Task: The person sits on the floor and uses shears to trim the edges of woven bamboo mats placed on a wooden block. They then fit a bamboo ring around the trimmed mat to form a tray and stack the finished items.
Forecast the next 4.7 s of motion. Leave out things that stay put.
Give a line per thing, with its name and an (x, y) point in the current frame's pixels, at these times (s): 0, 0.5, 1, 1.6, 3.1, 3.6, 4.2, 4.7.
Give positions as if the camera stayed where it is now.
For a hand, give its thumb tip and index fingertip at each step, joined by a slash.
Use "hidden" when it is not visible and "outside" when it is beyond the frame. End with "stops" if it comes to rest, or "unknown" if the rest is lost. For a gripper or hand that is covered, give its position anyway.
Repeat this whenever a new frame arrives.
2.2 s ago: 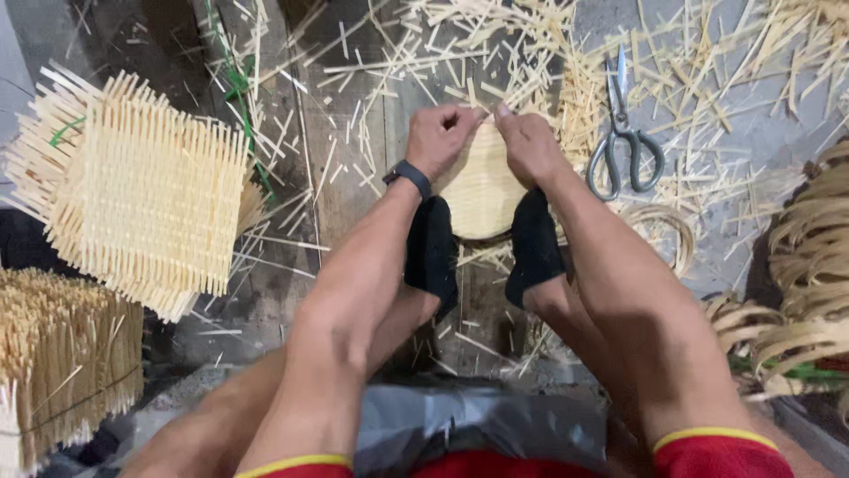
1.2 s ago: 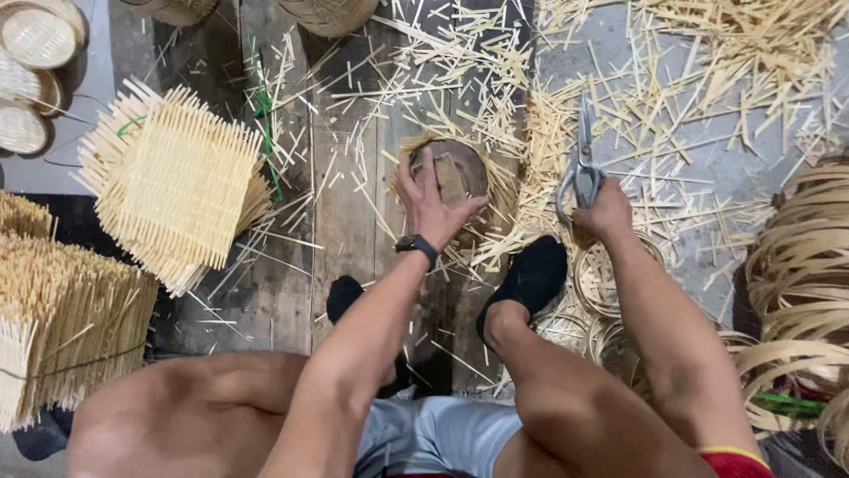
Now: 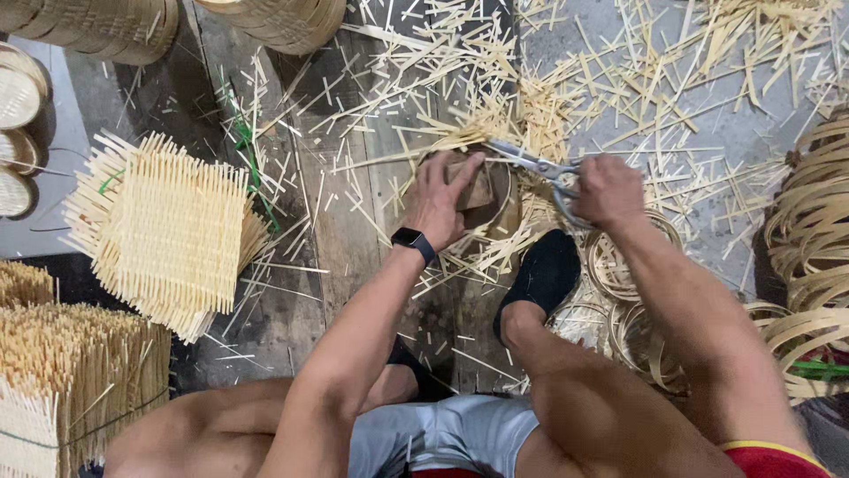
round wooden mold with block handle: (471, 186) (469, 184) (473, 193) (472, 196) (464, 203) (458, 200) (474, 207) (471, 203)
metal shears: (549, 173) (542, 170) (528, 166) (522, 166) (522, 169) (599, 134) (617, 108) (617, 108)
left hand: (463, 220)/(480, 155) (491, 216)/(444, 153) (473, 232)/(466, 151) (487, 228)/(464, 163) (461, 241)/(475, 177) (441, 156)/(426, 149) (457, 150)/(452, 150) (432, 195)/(421, 193)
right hand: (567, 186)/(587, 176) (563, 187)/(584, 173) (551, 192)/(580, 170) (550, 199)/(572, 164) (543, 197)/(569, 170) (581, 168)/(596, 161) (507, 189)/(518, 187) (512, 205)/(515, 209)

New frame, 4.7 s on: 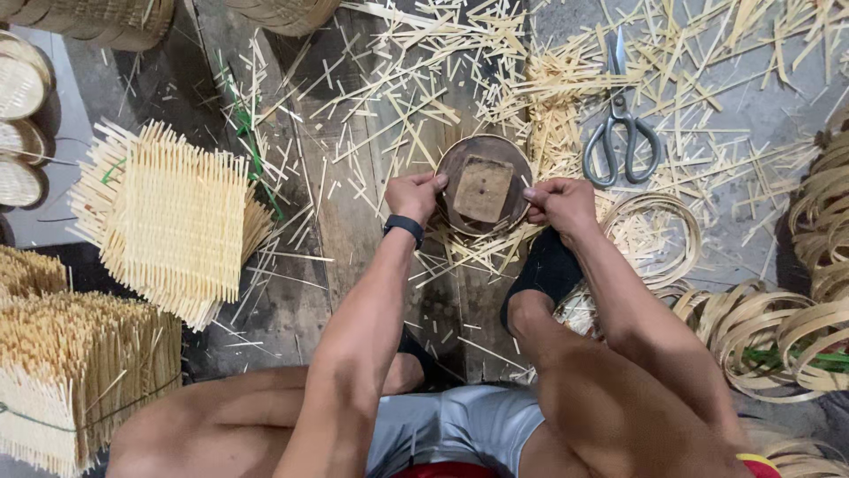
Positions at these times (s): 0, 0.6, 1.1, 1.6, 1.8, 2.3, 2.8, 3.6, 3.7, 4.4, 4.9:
round woven bamboo tray: (484, 186) (479, 169) (484, 159) (437, 172) (446, 187) (475, 219) (489, 214) (476, 209) (471, 207) (474, 200) (480, 212)
round wooden mold with block handle: (483, 187) (479, 169) (503, 188) (607, 142) (599, 138) (580, 123) (580, 123) (603, 122) (665, 90) (749, 76) (749, 76)
metal shears: (620, 113) (620, 113) (620, 113) (620, 113) (620, 113) (620, 113) (620, 113) (620, 113) (620, 113) (644, 180) (580, 191)
left hand: (444, 178)/(433, 176) (453, 197)/(457, 194) (459, 165)/(461, 166) (392, 133)/(400, 158) (403, 140)/(412, 146) (451, 159)/(458, 175) (455, 156)/(441, 193) (445, 157)/(441, 176) (441, 157)/(437, 174) (447, 139)/(442, 168) (457, 143)/(447, 178)
right hand: (527, 189)/(531, 193) (512, 197)/(515, 204) (501, 193)/(505, 176) (594, 147)/(655, 124) (577, 145)/(655, 101) (503, 174)/(508, 163) (525, 145)/(522, 147) (595, 140)/(651, 93) (648, 123)/(710, 78) (607, 213)/(632, 206) (569, 208)/(608, 206)

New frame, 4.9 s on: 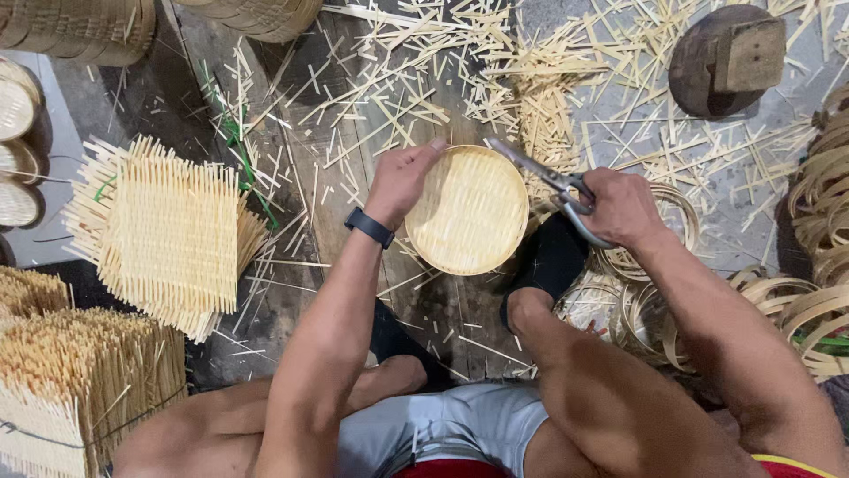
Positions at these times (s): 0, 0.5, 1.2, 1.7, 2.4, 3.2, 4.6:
round woven bamboo tray: (466, 210) (435, 165) outside outside outside hidden hidden
round wooden mold with block handle: (724, 61) (724, 61) (724, 61) (724, 61) (739, 63) (410, 181) hidden
metal shears: (560, 186) (602, 114) (603, 121) stops
square woven bamboo mat: (175, 234) (175, 234) (175, 234) (175, 234) (175, 234) (175, 234) (436, 179)
left hand: (439, 142)/(432, 178) (421, 115)/(413, 110) (266, 31)/(274, 17) outside (400, 156)/(386, 114) (376, 170)/(367, 157) (387, 196)/(381, 186)
right hand: (556, 202)/(595, 198) (595, 161)/(631, 136) (510, 223)/(518, 223) (513, 226)/(521, 225) (728, 77)/(808, 50) (483, 171)/(479, 156) (483, 183)/(489, 164)

